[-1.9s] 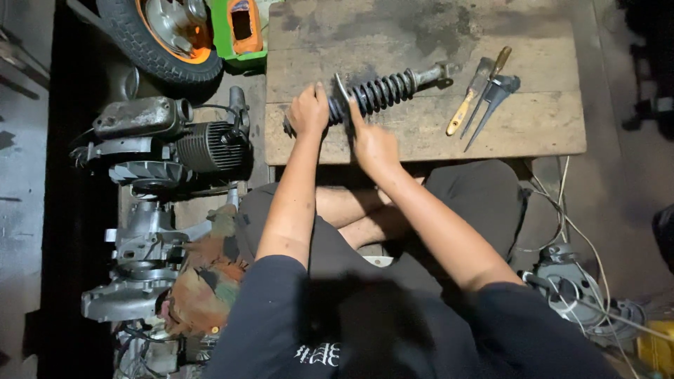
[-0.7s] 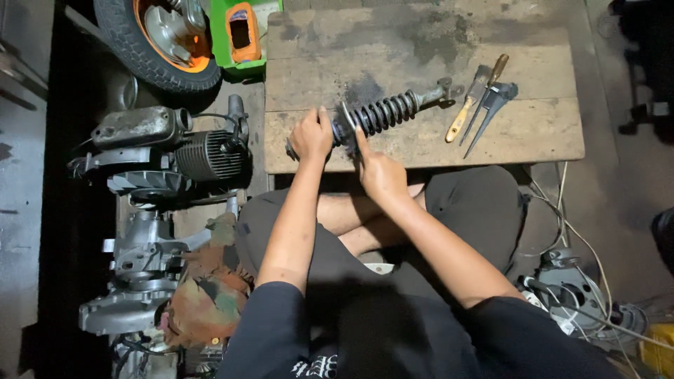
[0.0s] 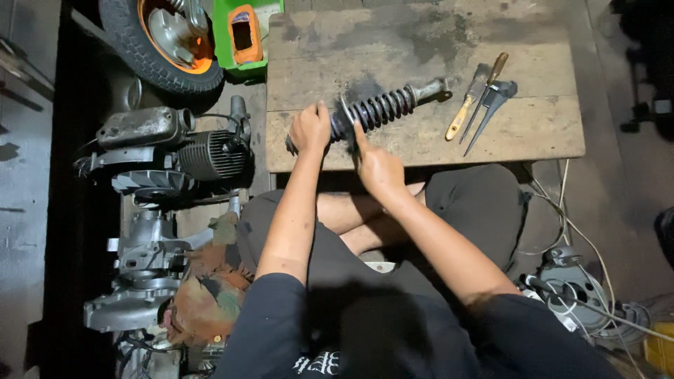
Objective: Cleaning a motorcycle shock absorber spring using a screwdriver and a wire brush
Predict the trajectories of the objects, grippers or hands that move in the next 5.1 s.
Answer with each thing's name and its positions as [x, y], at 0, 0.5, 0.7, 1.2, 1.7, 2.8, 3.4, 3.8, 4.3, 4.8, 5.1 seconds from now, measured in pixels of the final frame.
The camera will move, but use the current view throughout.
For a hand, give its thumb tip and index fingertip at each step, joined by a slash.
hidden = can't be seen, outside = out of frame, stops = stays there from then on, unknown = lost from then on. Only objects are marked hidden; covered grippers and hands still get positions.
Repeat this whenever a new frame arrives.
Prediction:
wire brush: [350, 125] [352, 132] [347, 116] [344, 113] [346, 114] [353, 126] [358, 138] [352, 123] [350, 123] [350, 122] [352, 128]
right hand: [364, 157]/[357, 123] [364, 161]/[358, 128] [360, 148]/[353, 115] [359, 145]/[352, 112] [358, 144]/[353, 112] [364, 159]/[358, 126] [370, 169]/[364, 137] [364, 157]/[359, 123] [362, 155]/[358, 121] [362, 155]/[357, 122] [364, 158]/[360, 127]

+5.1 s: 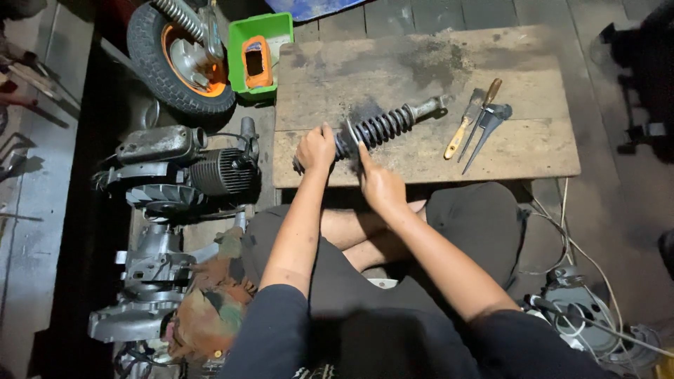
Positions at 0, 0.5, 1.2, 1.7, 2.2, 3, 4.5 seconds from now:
wire brush: [355, 146] [363, 150] [332, 204] [337, 200] [352, 132] [356, 143] [360, 156]
right hand: [366, 175]/[362, 145] [366, 176]/[371, 181] [348, 225]/[343, 210] [355, 223]/[352, 203] [361, 161]/[356, 131] [365, 170]/[361, 138] [371, 186]/[366, 153]

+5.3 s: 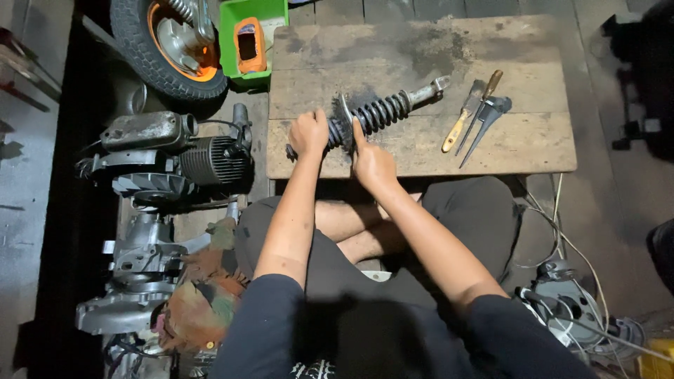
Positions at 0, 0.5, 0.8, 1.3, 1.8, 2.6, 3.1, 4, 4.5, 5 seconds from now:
coil spring shock absorber: [370, 118] [369, 118] [369, 118] [368, 120] [368, 122] [368, 120] [369, 119] [369, 125] [368, 128] [370, 135]
wire brush: [348, 122] [348, 124] [356, 149] [355, 147] [355, 144] [351, 134] [353, 139] [352, 142] [351, 136] [350, 133]
right hand: [357, 152]/[354, 121] [359, 154]/[355, 121] [367, 180]/[363, 147] [365, 179]/[362, 146] [364, 174]/[361, 142] [361, 163]/[359, 131] [364, 169]/[360, 136] [361, 172]/[358, 140] [360, 165]/[358, 132] [358, 164]/[357, 132]

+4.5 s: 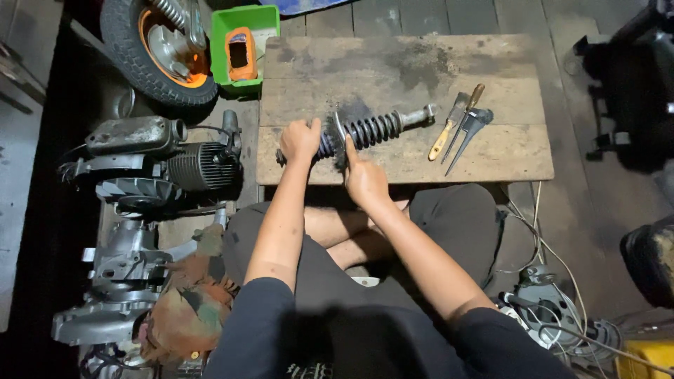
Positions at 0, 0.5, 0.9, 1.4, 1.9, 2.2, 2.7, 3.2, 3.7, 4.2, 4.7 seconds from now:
right hand: [351, 169]/[349, 138] [349, 168]/[348, 137] [350, 169]/[349, 138] [348, 165]/[347, 133] [346, 163]/[346, 132] [351, 178]/[351, 146] [352, 175]/[350, 145] [351, 175]/[350, 144] [353, 178]/[350, 146] stops

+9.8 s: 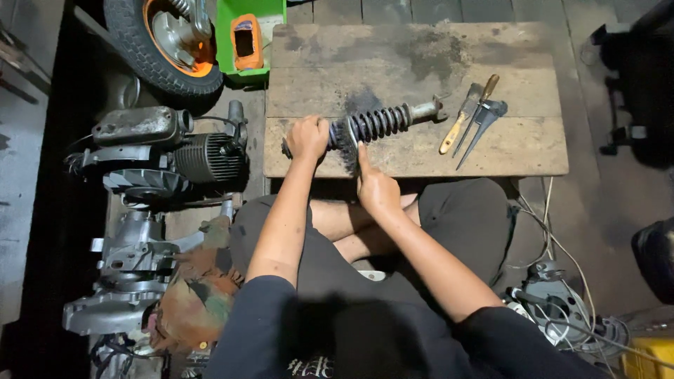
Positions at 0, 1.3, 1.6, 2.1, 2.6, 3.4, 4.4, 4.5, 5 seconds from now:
wire brush: [353, 145] [347, 131] [355, 158] [349, 130] [346, 125] [355, 148] [350, 135] [351, 147] [352, 147]
left hand: [322, 121]/[321, 119] [322, 131]/[320, 136] [322, 132]/[321, 138] [323, 129]/[319, 124] stops
right hand: [361, 177]/[359, 145] [355, 164]/[353, 131] [367, 190]/[363, 158] [357, 162]/[357, 130] [355, 155]/[354, 122] [363, 180]/[361, 146] [357, 167]/[356, 135] [361, 177]/[361, 145] [363, 178]/[361, 144]

